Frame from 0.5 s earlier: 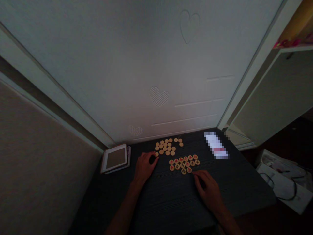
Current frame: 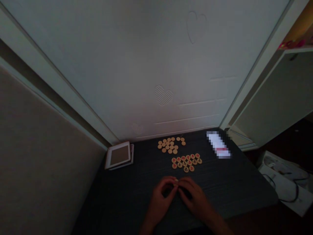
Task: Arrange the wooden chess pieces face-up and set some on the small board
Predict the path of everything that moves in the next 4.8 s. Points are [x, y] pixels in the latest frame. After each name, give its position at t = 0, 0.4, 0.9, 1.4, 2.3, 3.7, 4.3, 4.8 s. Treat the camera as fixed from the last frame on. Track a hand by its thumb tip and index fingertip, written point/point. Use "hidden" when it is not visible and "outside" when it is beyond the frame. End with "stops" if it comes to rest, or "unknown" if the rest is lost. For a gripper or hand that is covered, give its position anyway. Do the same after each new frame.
round wooden chess piece, dark character: [176, 181] [177, 185] [179, 185] [178, 185] [179, 186] [178, 184] [179, 185] [181, 187]
right hand: [181, 192]/[175, 185] [180, 189]/[176, 183] [181, 189]/[178, 185] [180, 191]/[177, 183] [180, 193]/[177, 182] [182, 188]/[177, 181] [182, 188]/[179, 183] [181, 187]/[181, 186]

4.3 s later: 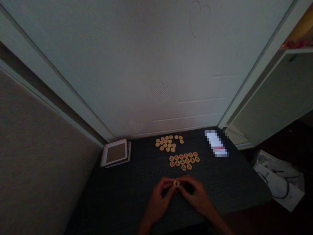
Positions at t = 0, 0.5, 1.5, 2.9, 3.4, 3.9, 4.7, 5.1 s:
round wooden chess piece, dark character: [177, 184] [178, 186] [176, 186] [179, 175] [179, 172] [178, 169] stops
left hand: [176, 186]/[177, 183] [178, 189]/[179, 185] [175, 184]/[176, 185] [175, 184]/[175, 182] [175, 185]/[176, 184] [174, 185]/[176, 183] [159, 150]/[161, 147] [152, 147]/[157, 140]
right hand: [179, 187]/[176, 182] [178, 186]/[179, 185] [178, 190]/[175, 184] [181, 181]/[178, 177] [182, 181]/[177, 172] [183, 181]/[177, 170] [195, 176]/[190, 173] [195, 175]/[191, 171]

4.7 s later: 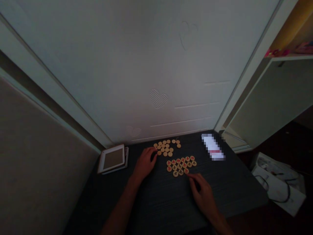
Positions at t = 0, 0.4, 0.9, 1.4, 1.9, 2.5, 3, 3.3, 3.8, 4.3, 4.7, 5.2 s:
round wooden chess piece, dark character: [156, 146] [153, 144] [160, 171] [173, 188] [174, 187] [173, 188] [173, 186] [173, 187] [172, 188] stops
left hand: [156, 155]/[158, 151] [149, 152]/[155, 145] [161, 176]/[162, 171] [174, 192]/[175, 187] [173, 191]/[175, 185] [172, 188]/[174, 185] [173, 189]/[174, 184] [172, 188]/[173, 185] [173, 189]/[172, 185] [172, 188]/[172, 185] [173, 191]/[172, 187] [171, 187]/[171, 191]
right hand: [191, 180]/[187, 178] [192, 179]/[188, 176] [189, 183]/[184, 179] [176, 195]/[171, 191] [178, 190]/[174, 188] [175, 193]/[172, 186] [176, 191]/[171, 181] [174, 195]/[171, 186] [176, 194]/[170, 186] [176, 193]/[172, 187] [175, 195]/[172, 187] [175, 196]/[171, 187]

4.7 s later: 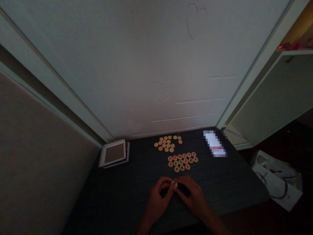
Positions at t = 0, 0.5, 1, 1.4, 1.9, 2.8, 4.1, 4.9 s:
round wooden chess piece, dark character: [175, 185] [173, 185] [174, 182] [175, 181] [176, 181] [187, 176] [194, 166] [193, 166]
right hand: [176, 190]/[174, 182] [176, 191]/[172, 182] [177, 187]/[174, 179] [178, 187]/[174, 179] [178, 186]/[175, 178] [186, 177]/[186, 176] [195, 167]/[195, 166] [194, 171]/[192, 169]

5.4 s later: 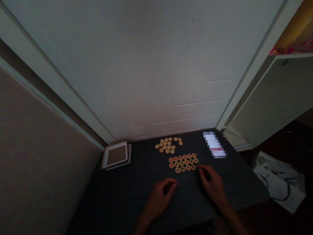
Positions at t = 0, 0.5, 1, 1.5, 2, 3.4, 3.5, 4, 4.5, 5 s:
round wooden chess piece, dark character: [157, 146] [158, 146] [158, 154] [173, 184] [177, 187] [178, 184] stops
left hand: [176, 184]/[179, 184] [162, 148]/[160, 142] [161, 156]/[160, 151] [174, 189]/[177, 186] [175, 188]/[177, 187] [177, 185]/[178, 182] [178, 186]/[179, 182] [179, 187]/[180, 182] [181, 189]/[181, 185] [179, 187]/[180, 183]
right hand: [200, 171]/[198, 168] [200, 178]/[197, 176] [200, 179]/[196, 177] [183, 185]/[178, 184] [179, 190]/[177, 190] [180, 190]/[176, 182] [180, 190]/[176, 181] [181, 187]/[177, 183] [180, 186]/[181, 187] [181, 184]/[179, 185]

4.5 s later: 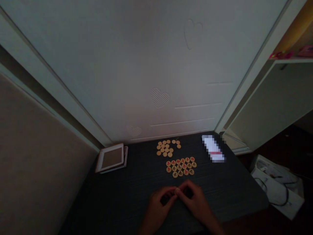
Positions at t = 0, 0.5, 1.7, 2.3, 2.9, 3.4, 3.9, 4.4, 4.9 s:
round wooden chess piece, dark character: [177, 191] [176, 189] [194, 174] [196, 170] stops
round wooden chess piece: [158, 153] [158, 153] [158, 153] [158, 153] [158, 153] [158, 153] [160, 152] [159, 168] [177, 190]
left hand: [177, 195]/[178, 190] [176, 192]/[177, 188] [173, 192]/[175, 189] [174, 192]/[176, 190] [174, 192]/[176, 190] [175, 190]/[177, 188] [164, 153]/[162, 147] [163, 171]/[164, 166] [177, 196]/[178, 188]
right hand: [177, 192]/[178, 192] [178, 189]/[176, 190] [195, 181]/[193, 175] [199, 176]/[196, 172] [200, 176]/[197, 172] [201, 176]/[198, 172] [204, 175]/[201, 173] [204, 177]/[200, 174] [183, 195]/[174, 189]

